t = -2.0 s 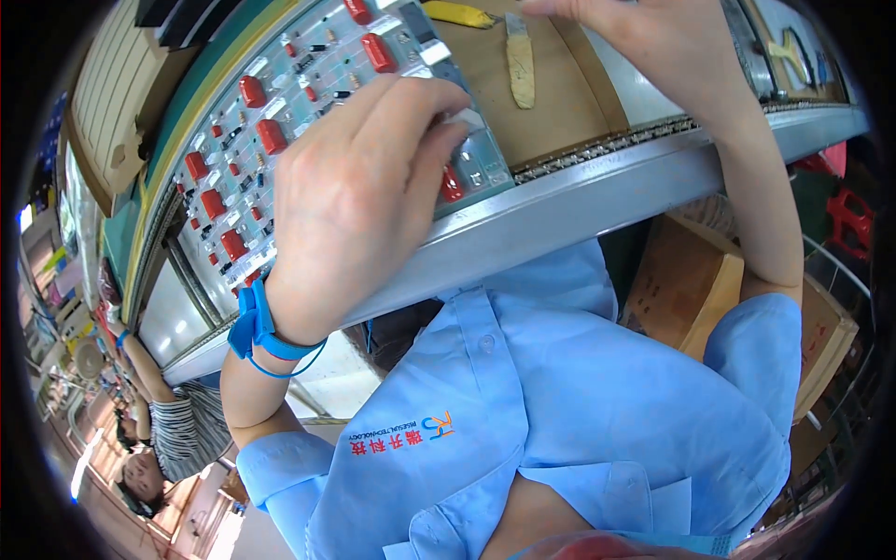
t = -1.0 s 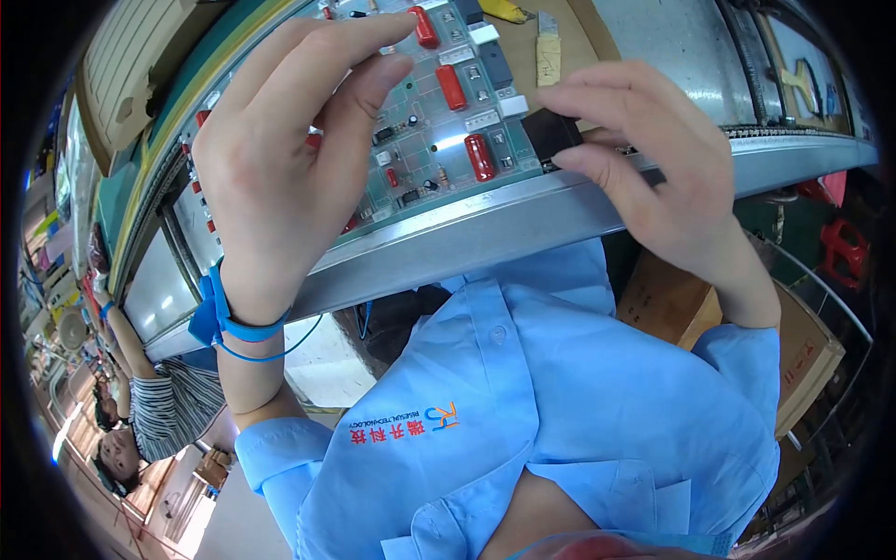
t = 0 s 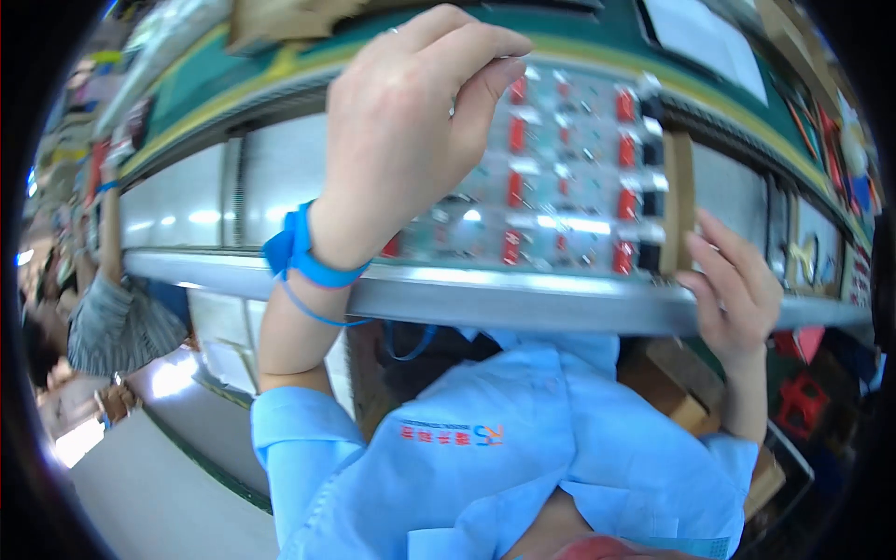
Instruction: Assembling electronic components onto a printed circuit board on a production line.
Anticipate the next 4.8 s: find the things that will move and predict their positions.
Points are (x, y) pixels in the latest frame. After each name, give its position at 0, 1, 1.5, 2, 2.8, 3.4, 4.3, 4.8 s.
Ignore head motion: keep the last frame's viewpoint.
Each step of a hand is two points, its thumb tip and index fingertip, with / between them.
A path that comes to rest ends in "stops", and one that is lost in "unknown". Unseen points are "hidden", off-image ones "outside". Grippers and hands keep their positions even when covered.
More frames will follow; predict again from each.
ribbed cardboard sheet: outside outside outside (149, 14) (287, 356) (316, 363) stops
white foam sheet: (696, 35) (696, 35) (696, 35) (696, 35) (696, 35) (696, 35) outside outside
left hand: (499, 67)/(508, 51) outside outside (71, 127)/(80, 114) (285, 411)/(281, 408) (197, 274)/(177, 264) outside outside
right hand: (682, 269)/(694, 235) (682, 182)/(684, 151) (675, 166)/(674, 143) (680, 166)/(676, 142) (684, 135)/(671, 113) (717, 111)/(709, 81) outside (642, 18)/(674, 4)

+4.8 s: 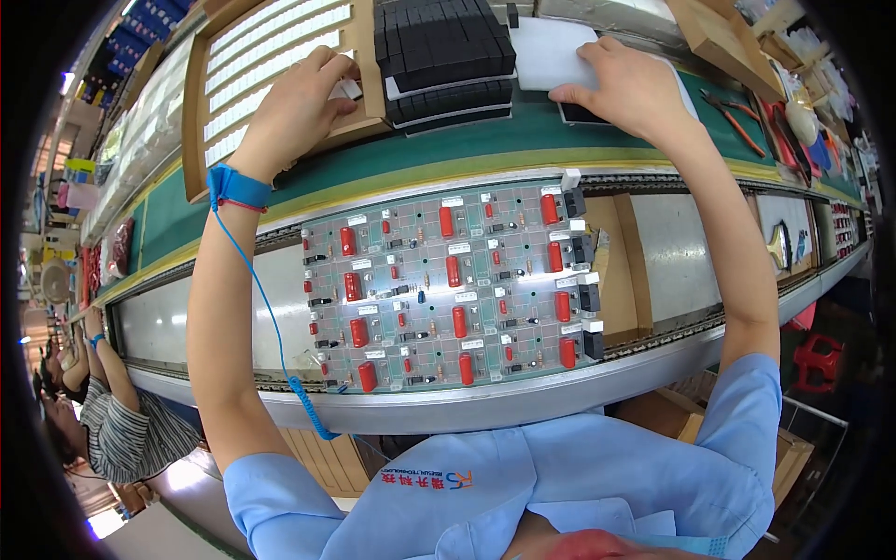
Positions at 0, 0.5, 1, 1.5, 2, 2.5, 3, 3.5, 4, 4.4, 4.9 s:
white foam sheet: (560, 56) (607, 61) (636, 119) (669, 95) stops
black box component: hidden hidden hidden hidden hidden hidden (585, 82) (646, 81) (698, 112) (501, 200) (483, 212)
white ceramic resistor: (349, 88) (281, 59) (249, 126) (376, 230) (466, 185) (463, 186) (471, 191) stops
white ceramic resistor: hidden hidden hidden hidden hidden hidden (410, 185) (363, 190) (352, 206) (364, 209) (376, 211)
white ceramic resistor: hidden hidden hidden hidden hidden hidden (401, 200) (362, 231) (352, 233) (345, 234) (336, 236)
left hand: (345, 100)/(350, 73) (264, 58)/(276, 45) (203, 119)/(249, 90) (371, 229)/(372, 202) (460, 182)/(455, 169) (461, 188)/(458, 173) (439, 194)/(440, 175) (364, 179)/(391, 176) (345, 210)/(362, 176) (354, 219)/(368, 189) (373, 228)/(381, 196)
right hand: (561, 87)/(591, 56) (641, 94)/(639, 86) (595, 54)/(586, 21) (565, 48)/(571, 34) (605, 66)/(603, 43) (626, 115)/(629, 89) (580, 93)/(584, 70) (644, 90)/(644, 67) (699, 109)/(697, 95) (526, 210)/(512, 175) (507, 225)/(499, 193)

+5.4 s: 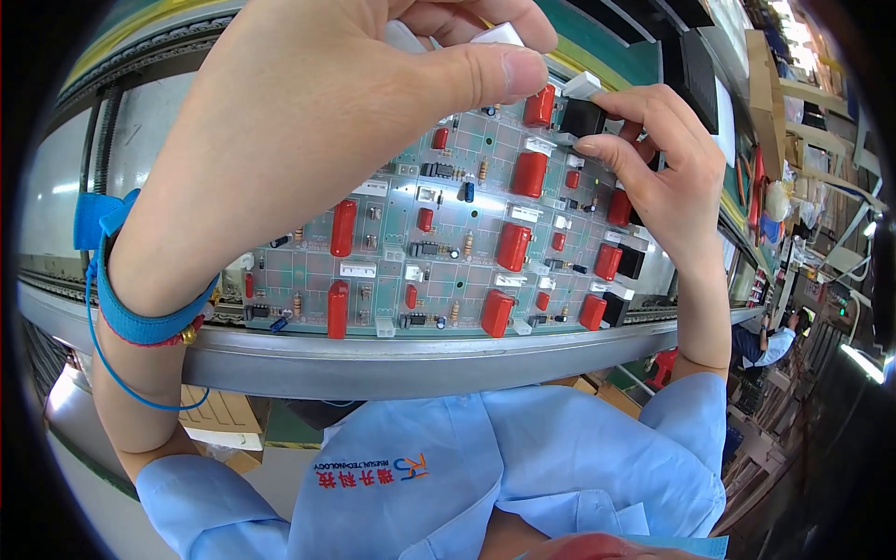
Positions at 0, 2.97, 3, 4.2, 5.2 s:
black box component: hidden (604, 200) (604, 199) (667, 211) (640, 248)
white ceramic resistor: (498, 41) (583, 150) stops
white ceramic resistor: (403, 36) hidden hidden (541, 193) (563, 210)
left hand: (458, 48)/(456, 24) (524, 76)/(504, 66) (526, 76)/(504, 66) (536, 210)/(566, 183) (533, 176)/(574, 160)
right hand: (588, 141)/(602, 107) (581, 202)/(589, 166) (582, 202)/(590, 167) (648, 227)/(651, 185) (650, 259)/(647, 233)

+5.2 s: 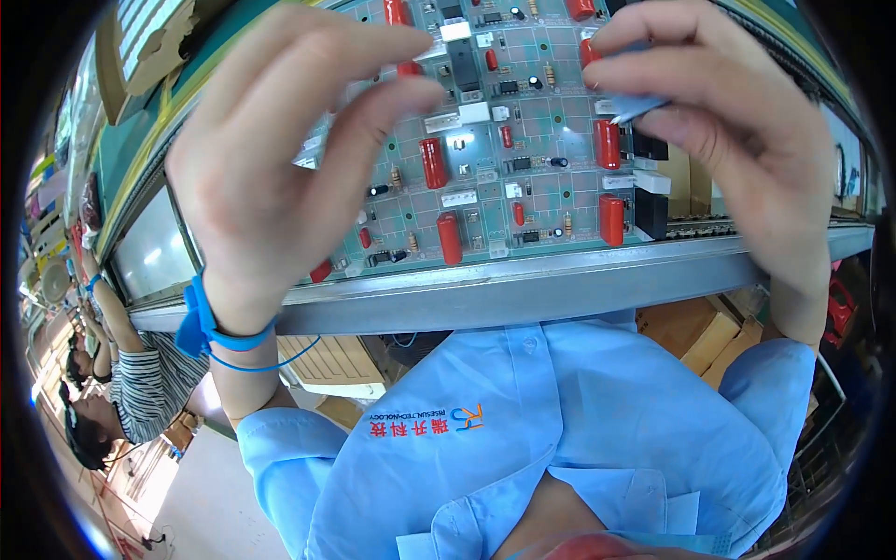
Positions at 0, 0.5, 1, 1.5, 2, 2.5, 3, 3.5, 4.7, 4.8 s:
green circuit board panel: (441, 119) (441, 119) (441, 119) (441, 119) (441, 119) (441, 119) (451, 115) (506, 101) stops
black box component: (637, 108) (524, 145) (527, 137) (532, 136) (537, 134) (565, 135) stops
left hand: (395, 87)/(409, 47) (299, 93)/(295, 61) (256, 106)/(252, 85) (243, 114)/(240, 97) (250, 109)/(245, 100) (179, 103)/(184, 112) (258, 143)/(257, 189) outside unknown
right hand: (658, 121)/(619, 79) (563, 171)/(519, 142) (562, 161)/(521, 139) (566, 156)/(530, 133) (568, 155)/(534, 133) unknown

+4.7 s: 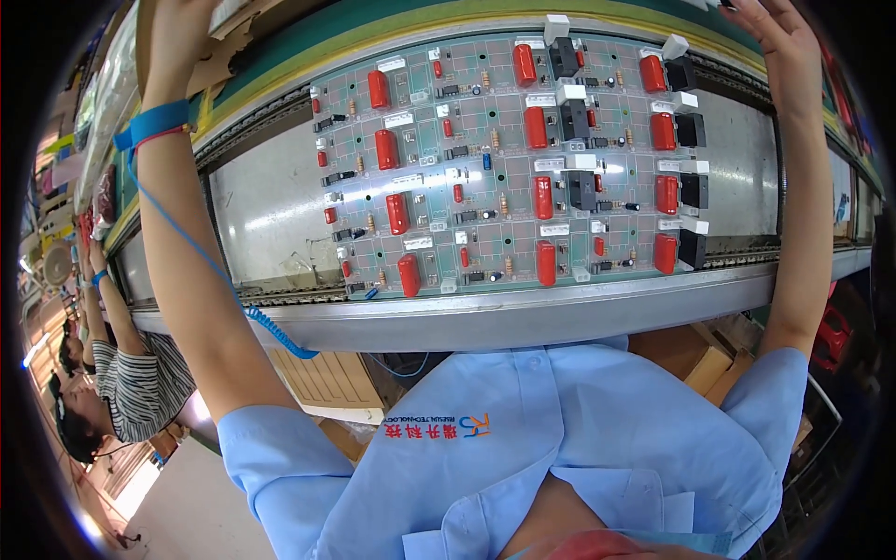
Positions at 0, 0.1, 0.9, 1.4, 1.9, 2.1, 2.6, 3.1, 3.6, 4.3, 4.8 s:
black box component: hidden hidden (641, 227) (705, 265) (699, 263) (692, 261) (699, 268) (621, 274) (597, 252) (586, 256) (586, 256)
black box component: hidden hidden (684, 233) (728, 275) (721, 275) (715, 275) (719, 282) (645, 287) (626, 270) (617, 270) (633, 287)
white ceramic resistor: hidden hidden (480, 133) (566, 234) (568, 217) (569, 215) (579, 215) (587, 228) stops
white ceramic resistor: hidden hidden hidden (491, 257) (502, 252) (503, 252) (507, 243) (484, 169) (345, 140) (368, 177) (418, 241)
left hand: outside outside (436, 118)/(469, 91) (545, 247)/(543, 223) (538, 222)/(541, 204) (536, 220)/(542, 203) (548, 224)/(550, 208) (526, 206)/(517, 154) (347, 170)/(354, 110) (369, 222)/(366, 162) (403, 251)/(402, 224)
right hand: outside outside (653, 262)/(659, 206) (696, 297)/(724, 242) (693, 291)/(720, 246) (703, 301)/(727, 263) (704, 293)/(724, 255) (630, 306)/(639, 252) (623, 286)/(615, 244) (627, 284)/(608, 259) (620, 322)/(633, 275)

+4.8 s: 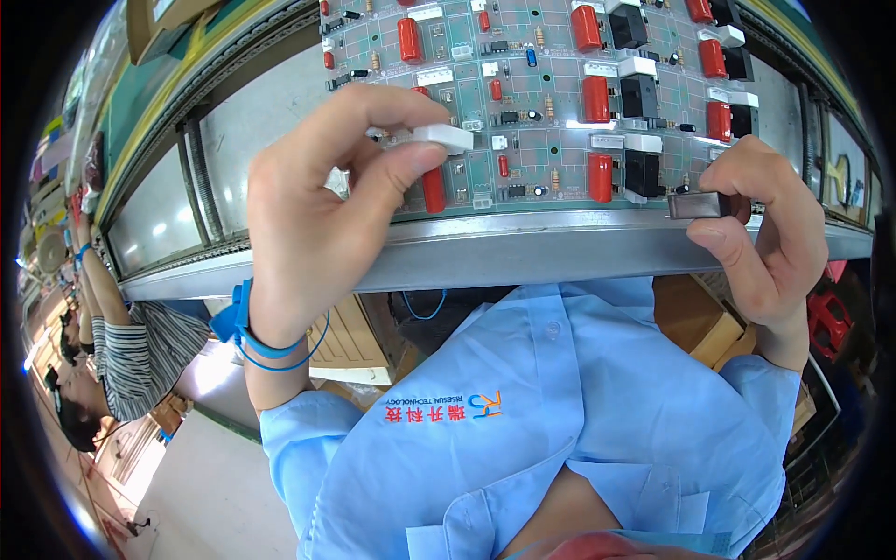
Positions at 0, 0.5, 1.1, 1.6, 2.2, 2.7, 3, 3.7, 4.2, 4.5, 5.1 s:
green circuit board panel: (557, 73) (557, 73) (557, 73) (557, 73) (557, 73) (557, 73) (557, 73) (557, 73) (639, 58) (641, 66) (641, 66)
black box component: (703, 204) (701, 179) (677, 174) (542, 185) (601, 151) (598, 152) (610, 147) (594, 160) stops
white ceramic resistor: (442, 137) (438, 143) (452, 144) (588, 129) stops
left hand: (423, 149)/(424, 114) (442, 150)/(455, 128) (442, 160)/(456, 129) outside/(299, 8) (306, 15)/(296, 39) (315, 9)/(306, 36) (317, 16)/(307, 42) (351, 19)/(320, 95) (452, 53)/(405, 79) outside unknown
right hand: (692, 245)/(705, 188) (716, 218)/(720, 173) (710, 215)/(711, 163) (550, 217)/(527, 187) (555, 190)/(537, 161) (551, 191)/(519, 150) (562, 187)/(530, 150) (609, 144)/(556, 112) unknown

